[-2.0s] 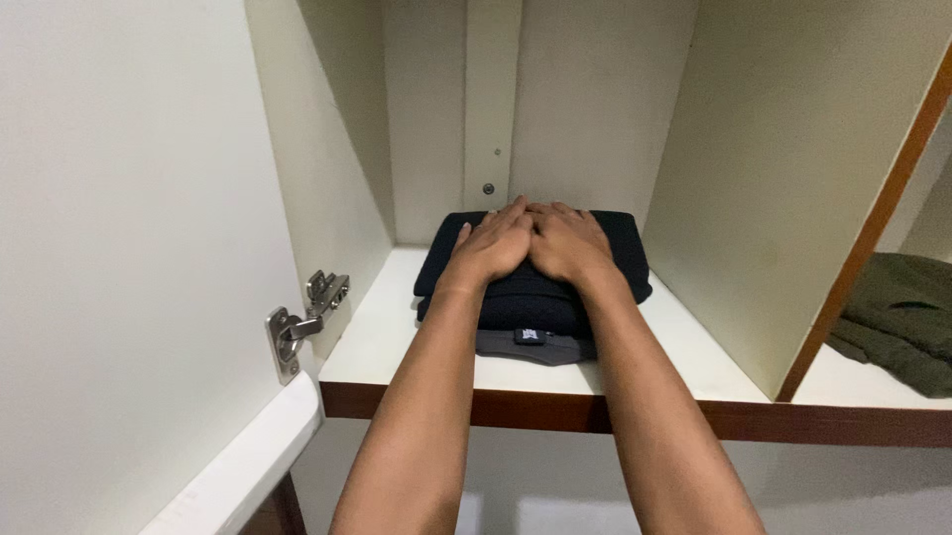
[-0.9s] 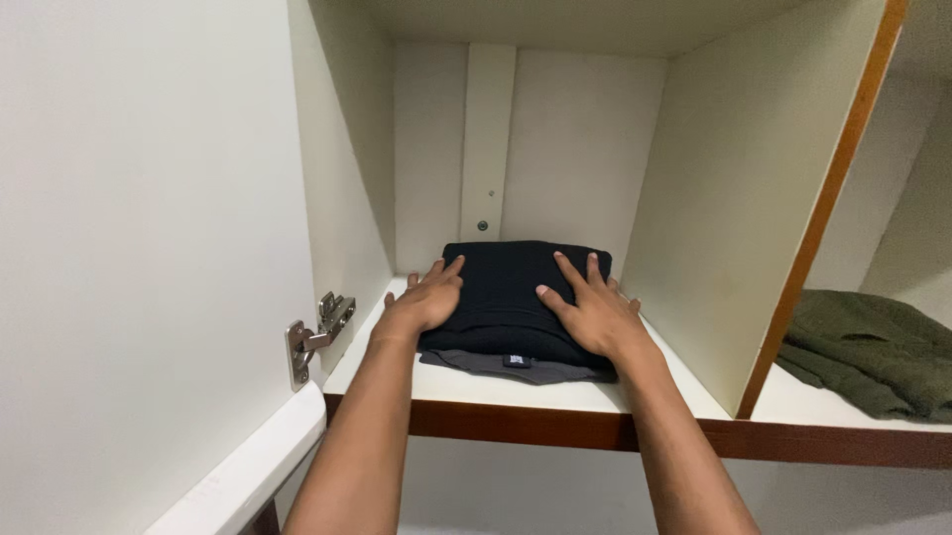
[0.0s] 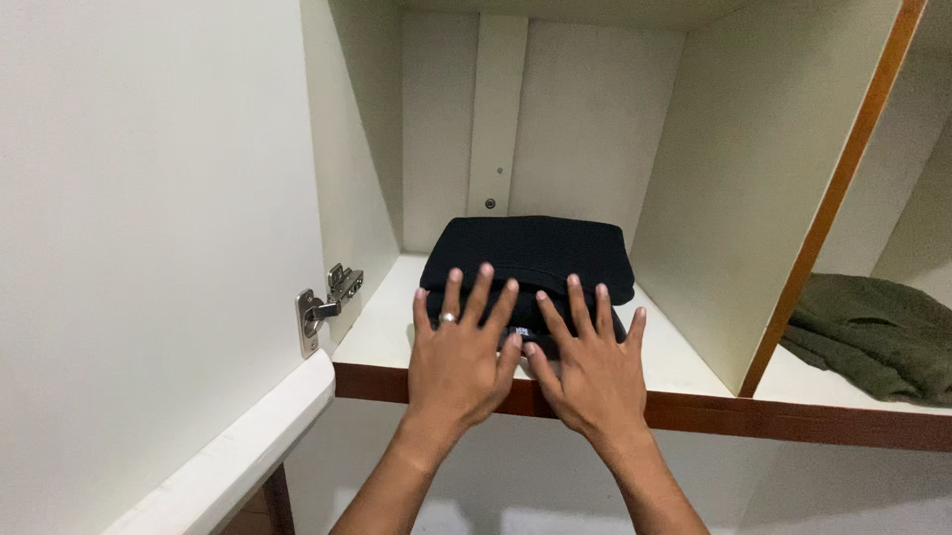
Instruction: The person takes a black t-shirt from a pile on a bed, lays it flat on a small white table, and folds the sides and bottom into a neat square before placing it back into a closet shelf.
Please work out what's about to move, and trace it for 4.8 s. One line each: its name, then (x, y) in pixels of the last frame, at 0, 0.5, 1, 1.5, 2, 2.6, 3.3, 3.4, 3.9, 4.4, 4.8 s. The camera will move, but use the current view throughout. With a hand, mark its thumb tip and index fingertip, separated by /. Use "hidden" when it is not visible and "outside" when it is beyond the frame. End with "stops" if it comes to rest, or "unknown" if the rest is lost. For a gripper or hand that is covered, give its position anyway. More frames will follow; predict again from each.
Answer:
left hand: (519, 336)/(512, 284) (522, 348)/(516, 294) (495, 425)/(483, 367) outside/(468, 486) outside outside unknown
right hand: (527, 349)/(542, 296) (535, 356)/(556, 300) (503, 426)/(523, 366) outside/(542, 494) outside outside outside outside unknown

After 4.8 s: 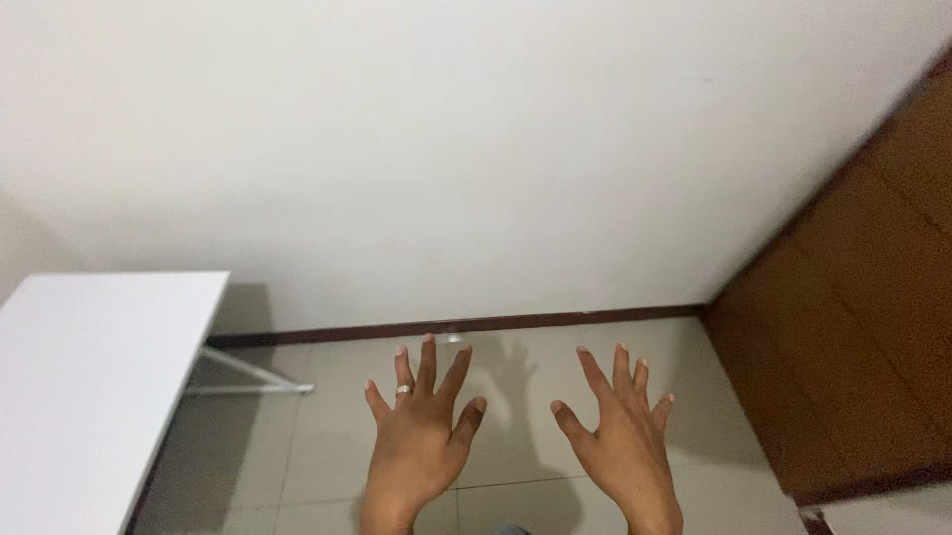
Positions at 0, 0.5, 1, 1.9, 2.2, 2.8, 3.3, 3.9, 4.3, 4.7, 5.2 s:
left hand: (480, 402)/(463, 350) (343, 393)/(323, 352) (231, 406)/(214, 372) (35, 446)/outside outside outside outside outside outside outside outside
right hand: (552, 406)/(585, 356) (422, 385)/(442, 322) (312, 388)/(329, 322) (115, 405)/(107, 353) (80, 422)/(67, 369) outside outside outside outside outside outside

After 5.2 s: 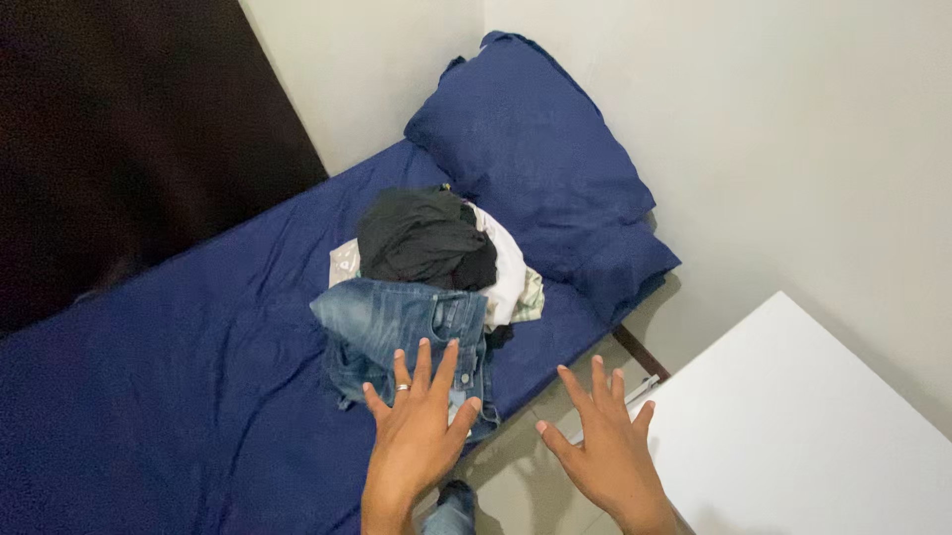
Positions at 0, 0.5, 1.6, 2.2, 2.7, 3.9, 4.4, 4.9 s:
black t-shirt with purple tag: (418, 239) (418, 239) (418, 239) (490, 282) (497, 256) (422, 261) (451, 272) (451, 272)
left hand: (474, 404)/(449, 342) (454, 304)/(433, 258) (505, 263)/(491, 237) (503, 271)/(488, 250) (503, 262)/(498, 251) (378, 321)/(379, 300) (391, 291)/(379, 261) (441, 276)/(430, 246)
right hand: (537, 428)/(564, 370) (523, 332)/(545, 286) (562, 282)/(580, 260) (560, 291)/(570, 285) (574, 278)/(579, 277) (470, 311)/(480, 287) (479, 302)/(492, 282) (496, 296)/(513, 284)

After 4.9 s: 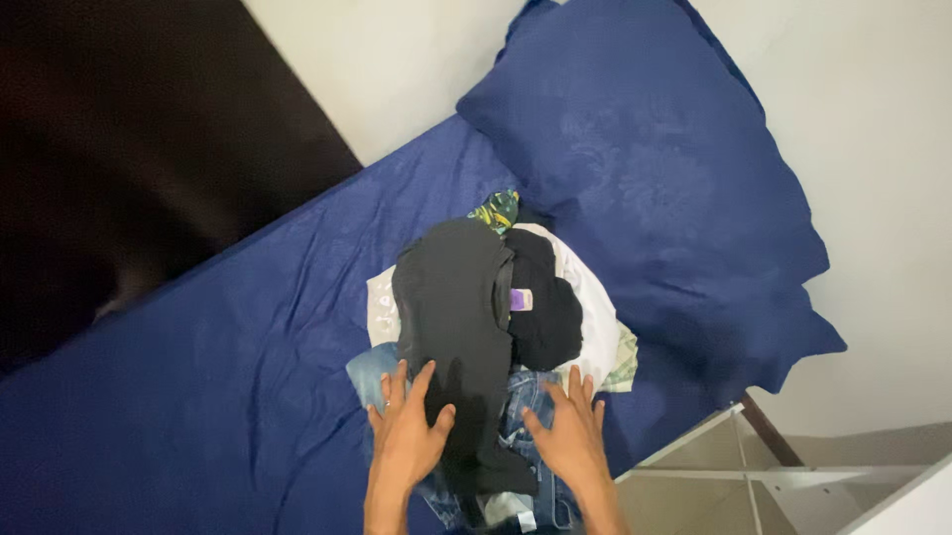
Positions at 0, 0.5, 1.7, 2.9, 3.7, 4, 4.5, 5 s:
black t-shirt with purple tag: (458, 349) (458, 349) (463, 364) (565, 430) outside outside outside outside
left hand: (450, 411)/(429, 364) (504, 328)/(509, 283) (429, 293)/(433, 289) (476, 322)/(440, 334) outside outside outside outside
right hand: (527, 413)/(546, 385) (535, 383)/(555, 373) (525, 355)/(539, 352) (685, 474)/(705, 490) outside outside outside outside

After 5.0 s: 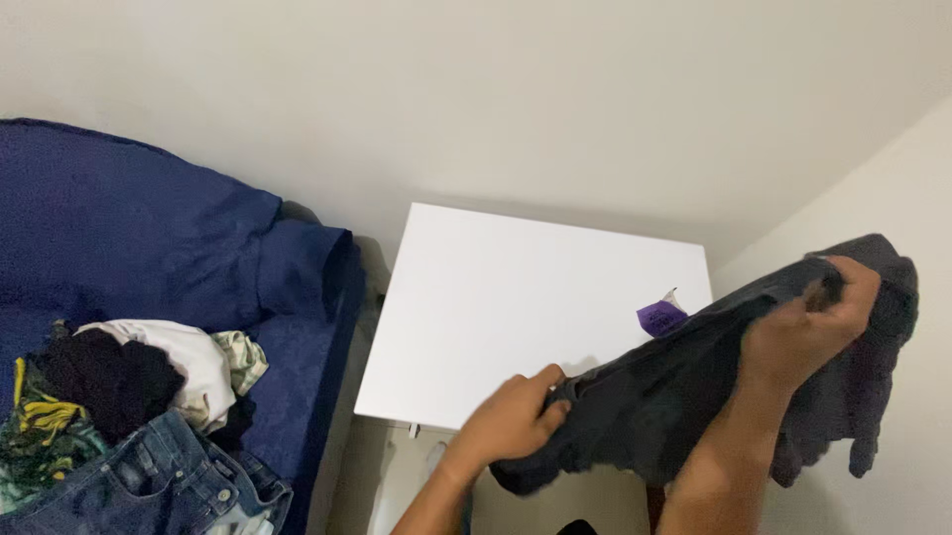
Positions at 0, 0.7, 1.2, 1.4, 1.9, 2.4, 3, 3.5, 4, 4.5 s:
black t-shirt with purple tag: (699, 389) (605, 316) (576, 297) (568, 288) (559, 302) (565, 327) (590, 340) (609, 343) (597, 343) (597, 343)
left hand: (566, 408)/(560, 389) (513, 360)/(504, 347) (458, 347)/(450, 340) (444, 343)/(415, 320) (477, 356)/(453, 331) (503, 391)/(486, 363) (500, 393)/(480, 362) (506, 403)/(483, 372) (552, 385)/(535, 356) (560, 361)/(538, 334)
right hand: (824, 274)/(809, 276) (580, 217)/(582, 206) (496, 216)/(495, 208) (479, 238)/(479, 203) (482, 335)/(479, 310) (527, 389)/(526, 363) (628, 405)/(630, 377) (660, 400)/(661, 371) (630, 399)/(634, 372) (618, 363)/(630, 336)

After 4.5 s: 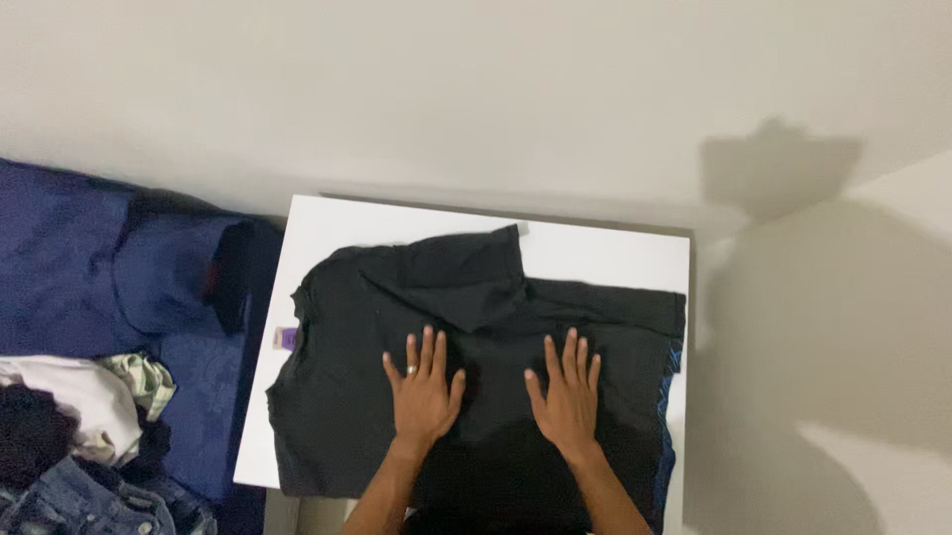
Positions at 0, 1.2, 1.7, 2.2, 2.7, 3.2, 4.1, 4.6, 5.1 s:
black t-shirt with purple tag: (483, 383) (465, 341) (475, 354) (468, 372) (479, 383) (493, 400) stops
left hand: (459, 370)/(438, 334) (392, 236)/(394, 227) (412, 252)/(356, 218) (491, 294)/(482, 262) (497, 313)/(483, 283) (452, 286)/(442, 259) (443, 299)/(421, 283) (438, 304)/(406, 283) (482, 326)/(467, 299)
right hand: (529, 374)/(551, 339) (498, 198)/(490, 192) (465, 240)/(459, 204) (547, 292)/(552, 270) (587, 308)/(596, 295) (629, 305)/(633, 294) (655, 276)/(652, 276) (666, 264)/(681, 257) (587, 326)/(601, 301)

